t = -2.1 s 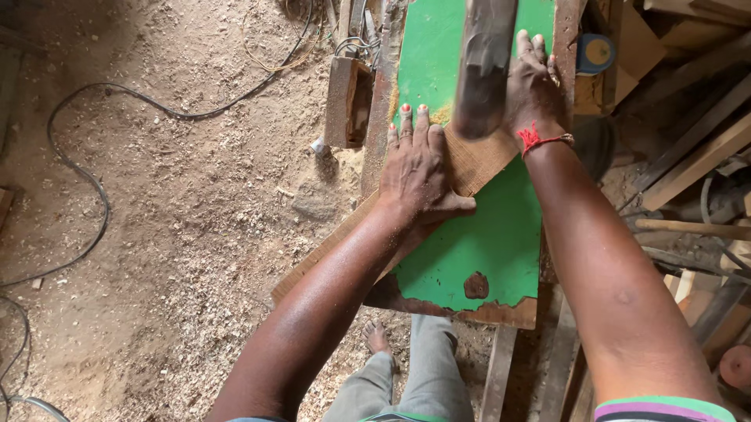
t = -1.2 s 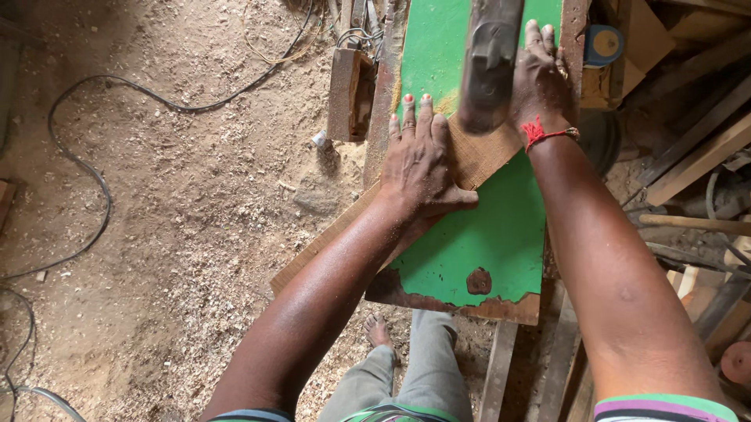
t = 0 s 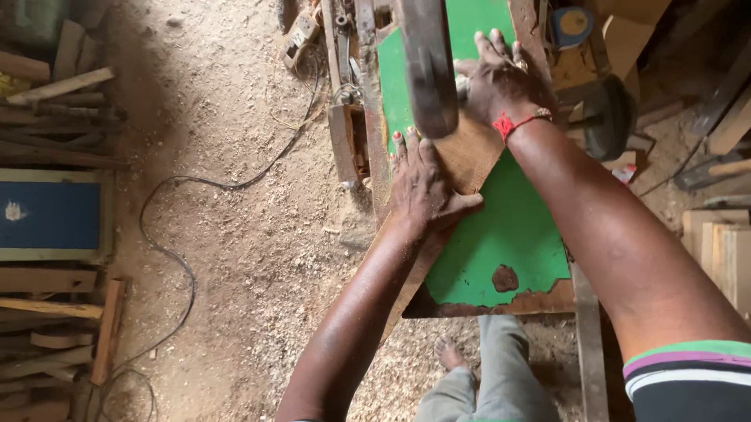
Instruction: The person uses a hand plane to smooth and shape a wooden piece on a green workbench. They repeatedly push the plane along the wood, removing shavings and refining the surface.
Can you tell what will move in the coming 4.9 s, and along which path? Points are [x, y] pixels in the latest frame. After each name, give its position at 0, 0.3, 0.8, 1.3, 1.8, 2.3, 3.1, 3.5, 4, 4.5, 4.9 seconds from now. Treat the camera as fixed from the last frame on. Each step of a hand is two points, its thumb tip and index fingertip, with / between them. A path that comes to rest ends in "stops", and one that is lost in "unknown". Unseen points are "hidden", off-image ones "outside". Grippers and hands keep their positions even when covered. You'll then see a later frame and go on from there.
brown wooden plank: [437, 202] [439, 204] [440, 204] [444, 207] [439, 208] [434, 216] [436, 220] [437, 222] [435, 217] stops
left hand: [481, 204]/[420, 131] [484, 204]/[418, 130] [484, 205]/[417, 135] [487, 201]/[423, 139] [485, 206]/[420, 137] [497, 207]/[430, 141] [502, 209]/[435, 137] stops
right hand: [453, 81]/[451, 59] [450, 95]/[452, 64] [453, 95]/[456, 66] [458, 95]/[464, 68] [465, 96]/[472, 78] [507, 69]/[495, 27] [511, 64]/[510, 36] [515, 63]/[517, 31] [512, 64]/[519, 28] [509, 64]/[521, 24] [502, 63]/[519, 20]

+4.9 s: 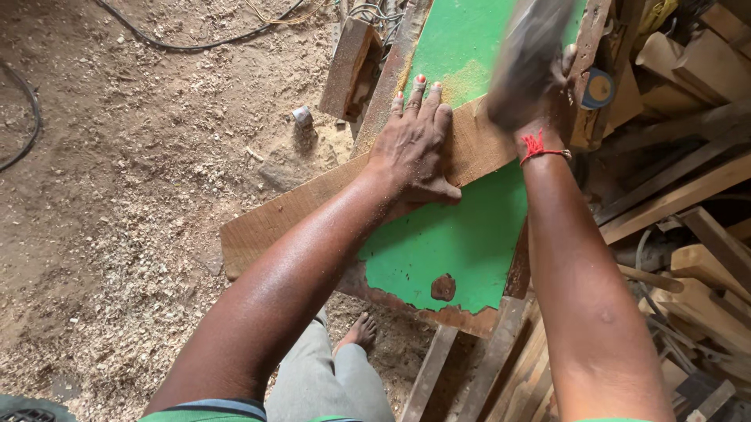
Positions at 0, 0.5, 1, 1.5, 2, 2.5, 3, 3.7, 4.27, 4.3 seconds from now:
left hand: [460, 204]/[437, 102] [458, 205]/[435, 100] [458, 205]/[437, 101] [458, 207]/[437, 103] [459, 208]/[443, 98] [455, 211]/[449, 100] [453, 212]/[457, 104] [448, 215]/[461, 113] stops
right hand: [519, 67]/[553, 34] [514, 58]/[551, 17] [542, 77]/[566, 29] [518, 79]/[556, 47] [528, 83]/[539, 61] [533, 106]/[551, 68] [533, 104]/[549, 76] [522, 104]/[552, 81] [537, 98]/[575, 74] [541, 97]/[576, 74]

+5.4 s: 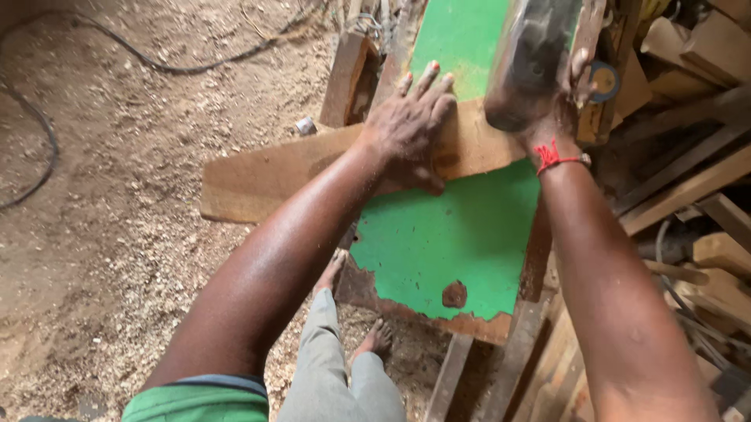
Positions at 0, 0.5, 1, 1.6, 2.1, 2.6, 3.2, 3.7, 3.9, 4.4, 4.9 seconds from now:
brown wooden plank: [381, 159] [382, 166] [380, 150] [379, 146] [379, 142] [379, 139] [378, 142] [380, 142] [380, 145] [376, 145] [370, 141]
left hand: [435, 192]/[443, 96] [447, 200]/[457, 88] [462, 187]/[449, 82] [421, 127]/[444, 86] [442, 160]/[450, 61] [451, 188]/[449, 82] [444, 191]/[441, 85] [442, 192]/[438, 87] [442, 191]/[438, 86] [444, 195]/[441, 87] [446, 190]/[447, 82]
right hand: [532, 107]/[542, 66] [533, 102]/[540, 74] [510, 88]/[528, 69] [506, 88]/[532, 56] [512, 95]/[534, 64] [520, 105]/[528, 74] [506, 100]/[518, 74] [508, 80]/[517, 78] [501, 83]/[517, 82] [508, 85]/[523, 84] [512, 83]/[529, 82]

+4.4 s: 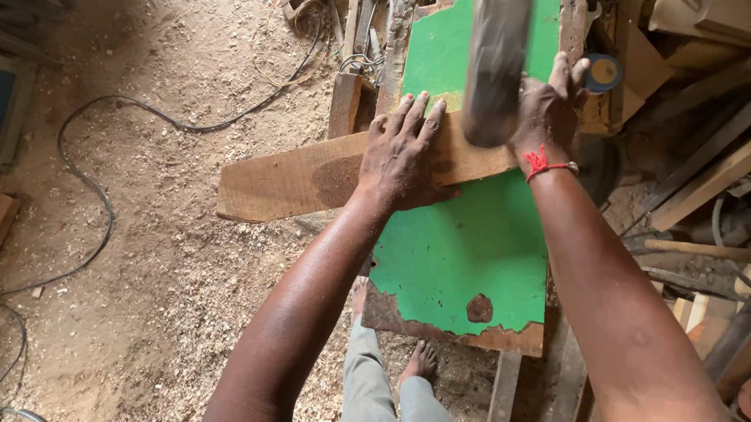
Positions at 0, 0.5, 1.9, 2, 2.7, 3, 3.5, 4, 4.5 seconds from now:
brown wooden plank: [387, 163] [381, 160] [384, 146] [383, 147] [380, 149] [379, 148] [376, 146] stops
left hand: [457, 200]/[438, 100] [458, 195]/[442, 95] [463, 190]/[454, 88] [462, 190]/[453, 90] [463, 198]/[461, 95] stops
right hand: [504, 87]/[520, 85] [509, 85]/[526, 81] [521, 84]/[537, 79] [522, 86]/[538, 81] [536, 98]/[572, 71] [536, 101]/[550, 90] [530, 114]/[549, 93] [522, 122]/[547, 93] [525, 130]/[556, 92]

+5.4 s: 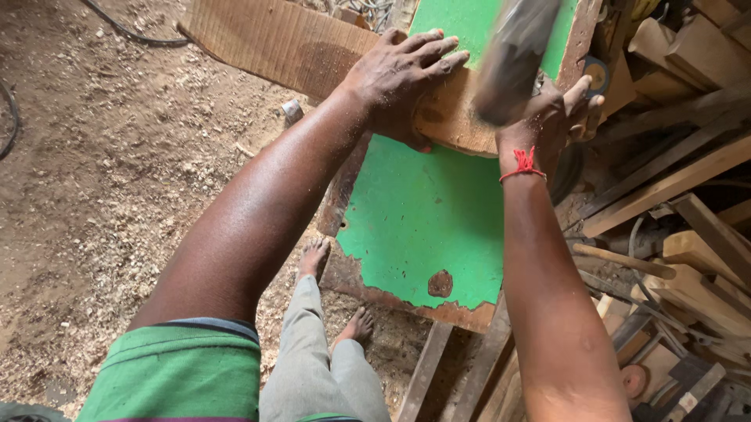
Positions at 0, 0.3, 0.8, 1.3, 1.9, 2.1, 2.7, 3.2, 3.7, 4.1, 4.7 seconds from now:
brown wooden plank: [364, 70] [369, 76] [367, 72] [374, 74] [365, 78] [369, 81] [376, 87] [371, 79] [372, 74] [380, 71] [382, 69]
left hand: [422, 152]/[464, 51] [427, 156]/[469, 55] [426, 152]/[473, 53] [423, 152]/[471, 55] [413, 159]/[451, 57] [426, 163]/[436, 46] [419, 160]/[430, 57] [427, 159]/[438, 53] [431, 154]/[453, 39] [432, 154]/[453, 47] [435, 156]/[456, 46]
right hand: [497, 100]/[565, 78] [511, 86]/[537, 75] [507, 97]/[538, 80] [494, 108]/[528, 83] [478, 98]/[502, 86] [488, 98]/[497, 89] unknown

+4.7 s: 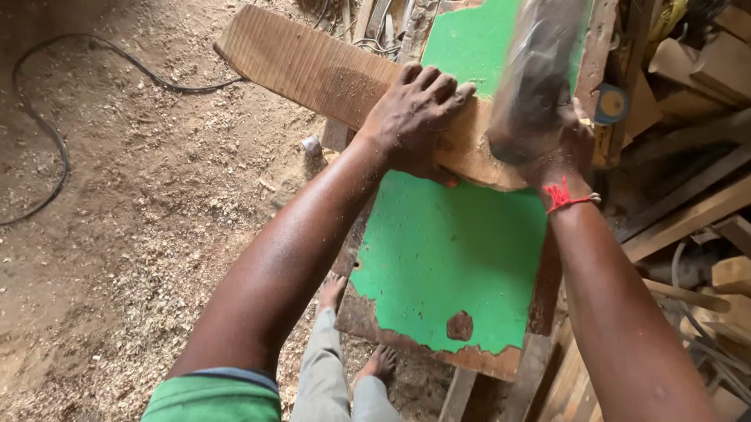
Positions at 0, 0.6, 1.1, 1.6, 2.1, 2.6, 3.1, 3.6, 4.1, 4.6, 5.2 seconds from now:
brown wooden plank: [397, 103] [389, 102] [389, 100] [390, 98] [388, 98] [386, 97] [381, 99] [394, 87] [400, 76] [410, 77] [411, 80]
left hand: [450, 187]/[469, 80] [447, 184]/[470, 81] [443, 185]/[467, 77] [436, 186]/[460, 79] [431, 182]/[460, 83] [429, 181]/[448, 87] [420, 176]/[450, 81] [450, 97]/[456, 66] [466, 77]/[460, 72] [472, 77]/[465, 72] [471, 80]/[468, 62]
right hand: [510, 130]/[563, 76] [501, 123]/[538, 77] [490, 123]/[522, 82] [494, 112]/[514, 86] [509, 107]/[517, 77] [478, 112]/[491, 98] [505, 119]/[501, 99] [526, 126]/[541, 82] [536, 121]/[556, 77] [534, 121]/[556, 79] [527, 123]/[553, 82]

